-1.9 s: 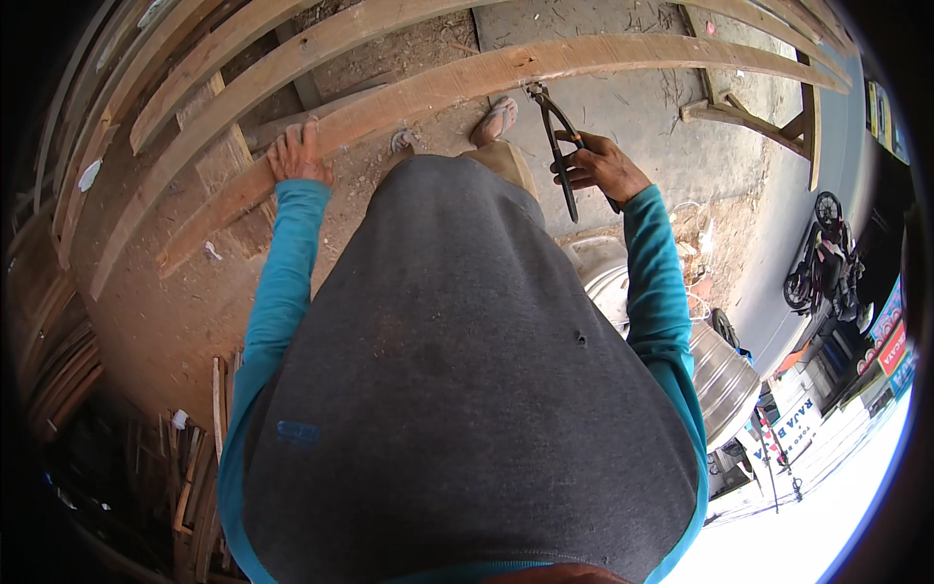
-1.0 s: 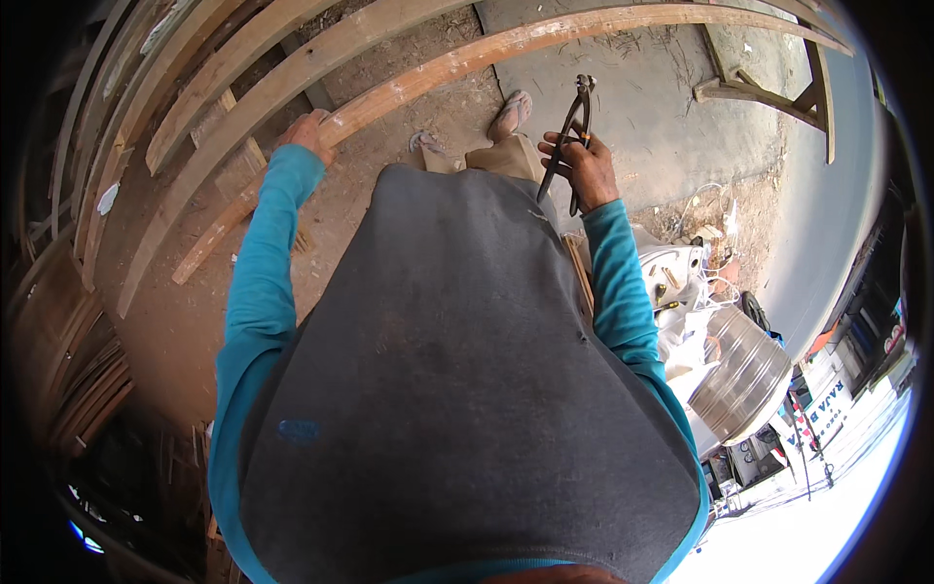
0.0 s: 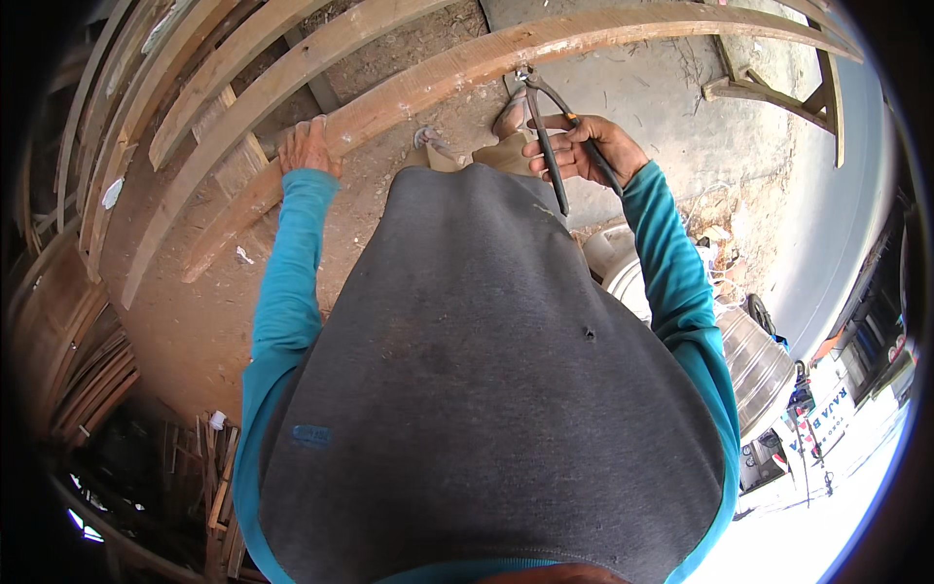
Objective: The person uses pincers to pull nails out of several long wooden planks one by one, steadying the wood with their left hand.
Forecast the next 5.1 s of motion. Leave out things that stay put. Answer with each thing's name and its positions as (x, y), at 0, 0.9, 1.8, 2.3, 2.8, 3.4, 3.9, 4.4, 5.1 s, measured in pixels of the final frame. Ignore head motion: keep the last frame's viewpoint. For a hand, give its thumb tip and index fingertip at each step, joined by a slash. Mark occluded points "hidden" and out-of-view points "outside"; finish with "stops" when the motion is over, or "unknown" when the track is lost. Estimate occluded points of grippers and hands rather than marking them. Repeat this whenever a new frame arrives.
black metal pincers: (549, 124) (495, 118) (547, 126) (554, 121) (519, 132) (548, 122) (561, 107) (599, 121) (554, 120)
long reddish wooden plank: (493, 51) (475, 55) (494, 52) (492, 53) (479, 52) (497, 54) (500, 57) stops
right hand: (575, 134)/(538, 126) (482, 117)/(475, 133) (560, 152)/(540, 126) (564, 127)/(532, 126) (506, 147)/(500, 143) (554, 145)/(538, 127) (570, 126)/(570, 107) (613, 143)/(596, 122) (554, 140)/(550, 141)

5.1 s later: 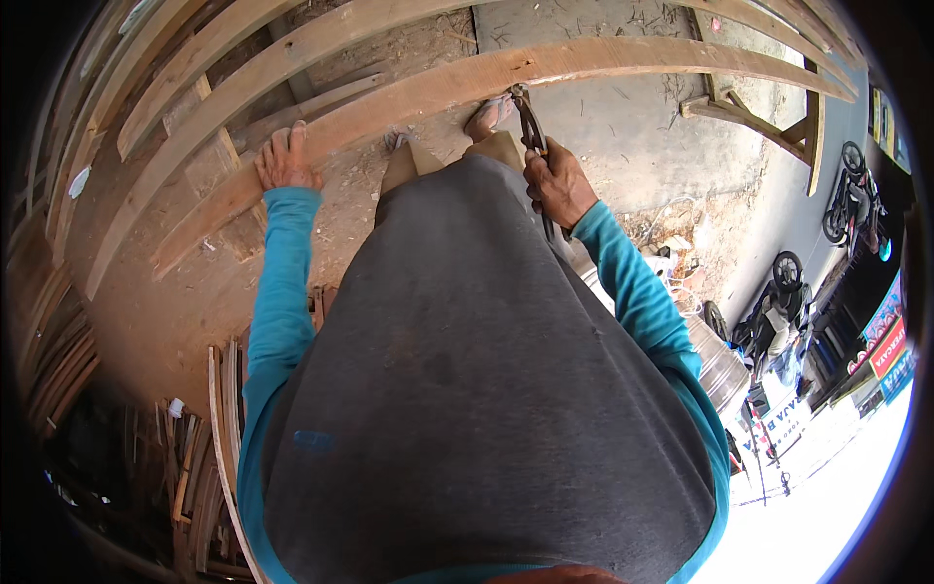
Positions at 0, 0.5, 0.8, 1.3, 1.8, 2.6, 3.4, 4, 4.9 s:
black metal pincers: (536, 142) (543, 136) (561, 106) (614, 138) (490, 135) (474, 157) (416, 146) (471, 162) (434, 153)
long reddish wooden plank: (493, 72) (490, 74) (469, 68) (461, 72) (452, 71) (435, 82) (425, 80) (434, 83) (417, 89)
left hand: (313, 166)/(303, 123) (305, 170)/(299, 126) (296, 165)/(292, 119) (293, 167)/(288, 127) (313, 155)/(317, 106) (308, 156)/(313, 109) (309, 153)/(317, 104) (312, 161)/(315, 112) (312, 149)/(314, 102)
right hand: (533, 163)/(528, 162) (542, 157)/(556, 154) (570, 125)/(578, 118) (617, 149)/(603, 135) (508, 172)/(491, 141) (493, 176)/(466, 160) (400, 152)/(393, 165) (482, 196)/(465, 160) (419, 153)/(409, 166)

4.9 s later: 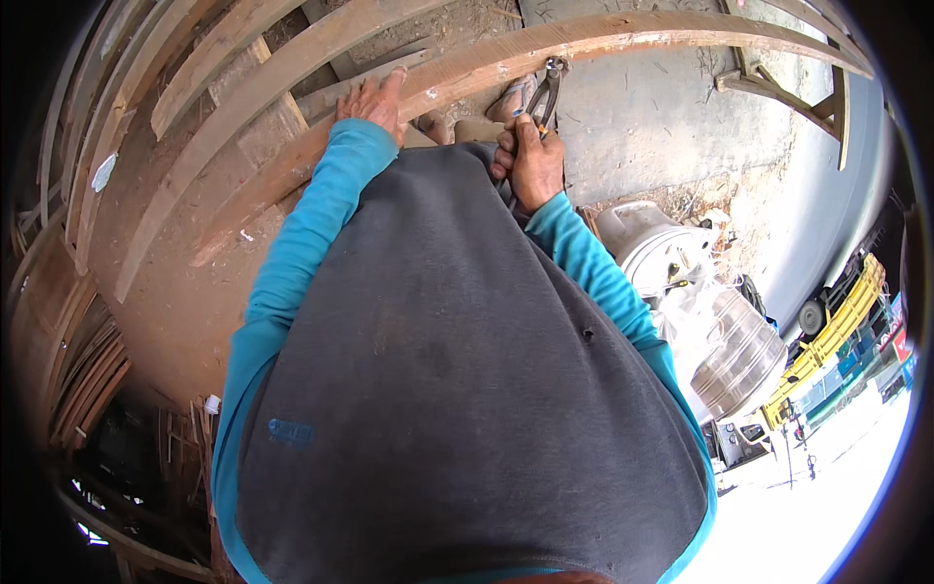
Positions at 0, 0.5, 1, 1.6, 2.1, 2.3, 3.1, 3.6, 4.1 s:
black metal pincers: (537, 117) (601, 130) (589, 123) (571, 123) (619, 118) (644, 133) (537, 156) (535, 159) (497, 138)
long reddish wooden plank: (508, 54) (523, 49) (520, 57) (505, 63) (520, 54) (526, 50) (503, 76) (496, 84) (490, 59)
left hand: (394, 114)/(395, 64) (395, 121)/(397, 72) (401, 127)/(402, 76) (397, 128)/(405, 74) (402, 137)/(390, 78) (357, 160)/(346, 105) (353, 171)/(350, 123) (363, 167)/(363, 117) (352, 157)/(346, 110)
right hand: (522, 117)/(511, 129) (607, 151)/(597, 122) (602, 134)/(584, 113) (558, 133)/(557, 131) (615, 127)/(612, 110) (646, 151)/(636, 122) (565, 191)/(537, 160) (543, 170)/(516, 168) (484, 153)/(480, 154)

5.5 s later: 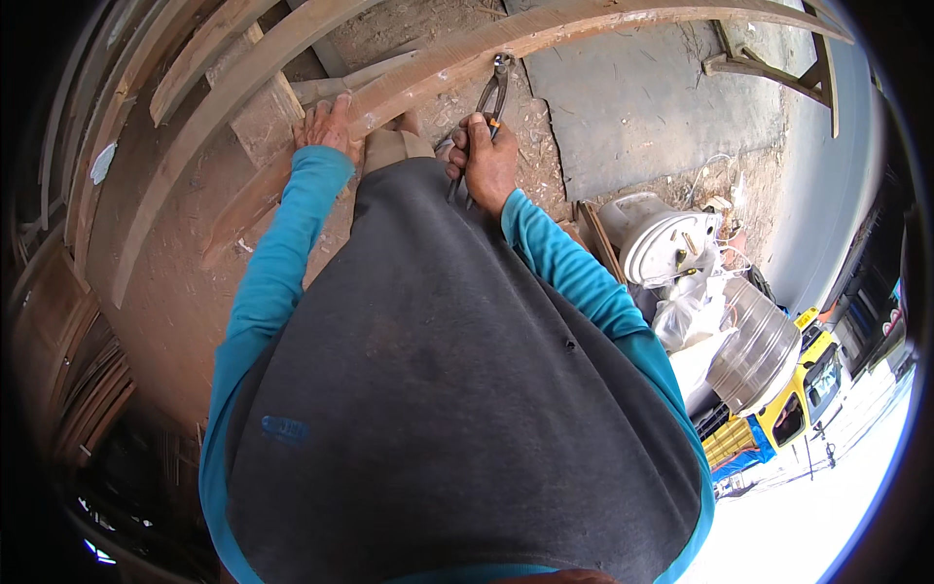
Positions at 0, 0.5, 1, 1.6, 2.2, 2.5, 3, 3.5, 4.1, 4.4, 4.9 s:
black metal pincers: (485, 114) (574, 98) (544, 111) (494, 105) (581, 111) (592, 110) (590, 104) (612, 65) (622, 107) (584, 119) (537, 110)
long reddish wooden plank: (489, 41) (490, 39) (491, 50) (483, 42) (499, 53) (499, 57) (488, 62) (478, 59) (498, 31) (531, 11) (498, 32)
left hand: (352, 140)/(347, 95) (351, 132)/(344, 90) (358, 144)/(355, 93) (351, 137)/(350, 94) (364, 149)/(359, 96) (370, 147)/(362, 97) (364, 139)/(365, 96) (356, 145)/(359, 95) (393, 101)/(386, 53) (320, 140)/(307, 93) (321, 152)/(316, 109)
right hand: (471, 117)/(460, 130) (570, 113)/(563, 96) (563, 130)/(534, 113) (477, 116)/(474, 115) (581, 132)/(576, 106) (594, 126)/(591, 100) (587, 120)/(595, 114) (631, 77)/(628, 69) (621, 97)/(607, 93) (588, 124)/(570, 117) (556, 142)/(534, 115)

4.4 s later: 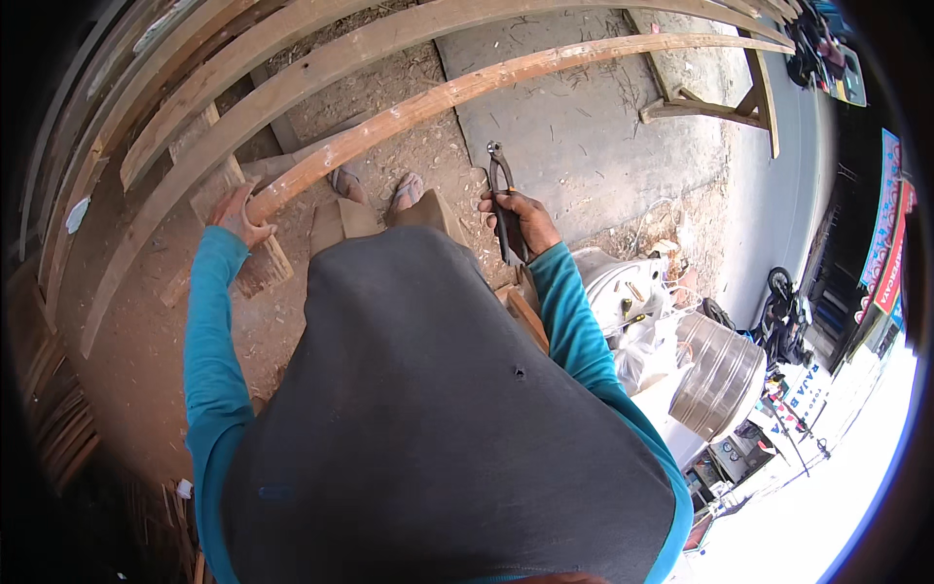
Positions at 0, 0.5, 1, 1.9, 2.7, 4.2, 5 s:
black metal pincers: (502, 194) (454, 192) (437, 205) (409, 205) (450, 205) (409, 200) (437, 208)
long reddish wooden plank: (455, 91) (425, 113) (406, 131) (399, 139) (407, 134) (409, 127) (485, 104)
left hand: (267, 221)/(256, 175) (269, 231)/(264, 190) (276, 228)/(268, 184) (280, 235)/(280, 178) (277, 233)/(276, 176) (275, 235)/(277, 176) (291, 234)/(281, 177)
right hand: (505, 199)/(490, 193) (471, 221)/(453, 196) (456, 221)/(430, 206) (399, 209)/(393, 222) (465, 221)/(448, 200) (397, 204)/(393, 207) (451, 212)/(435, 200)

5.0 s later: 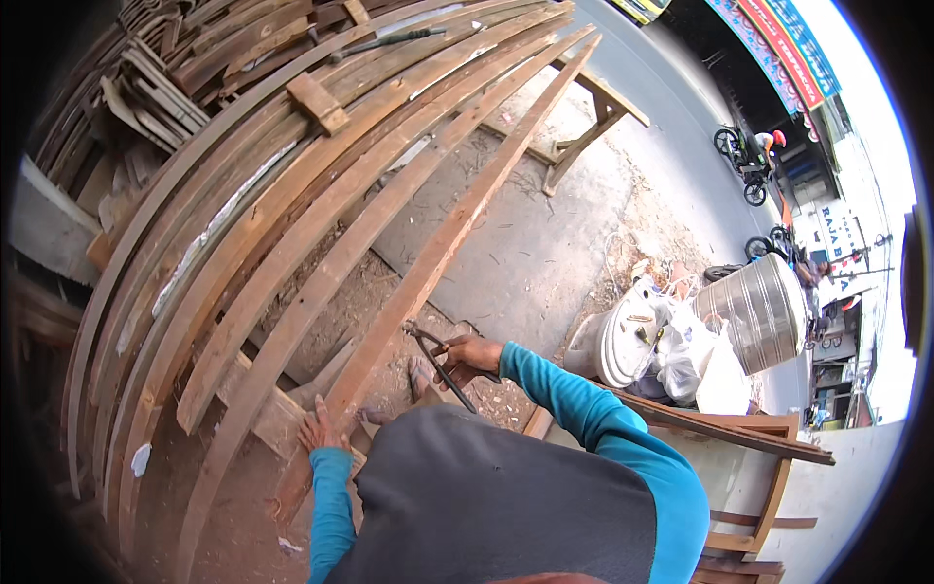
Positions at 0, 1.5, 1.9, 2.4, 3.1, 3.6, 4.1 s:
black metal pincers: (438, 359) (432, 354) (438, 359) (443, 354) (431, 357) (446, 354) (411, 341)
long reddish wooden plank: (423, 274) (399, 297) (388, 319) (390, 317) (387, 319) (415, 292) hidden
right hand: (448, 355)/(433, 356) (444, 360)/(432, 365) (454, 360)/(437, 358) (456, 355)/(439, 353) (430, 365)/(428, 377) (444, 364)/(443, 361) (412, 344)/(406, 337)

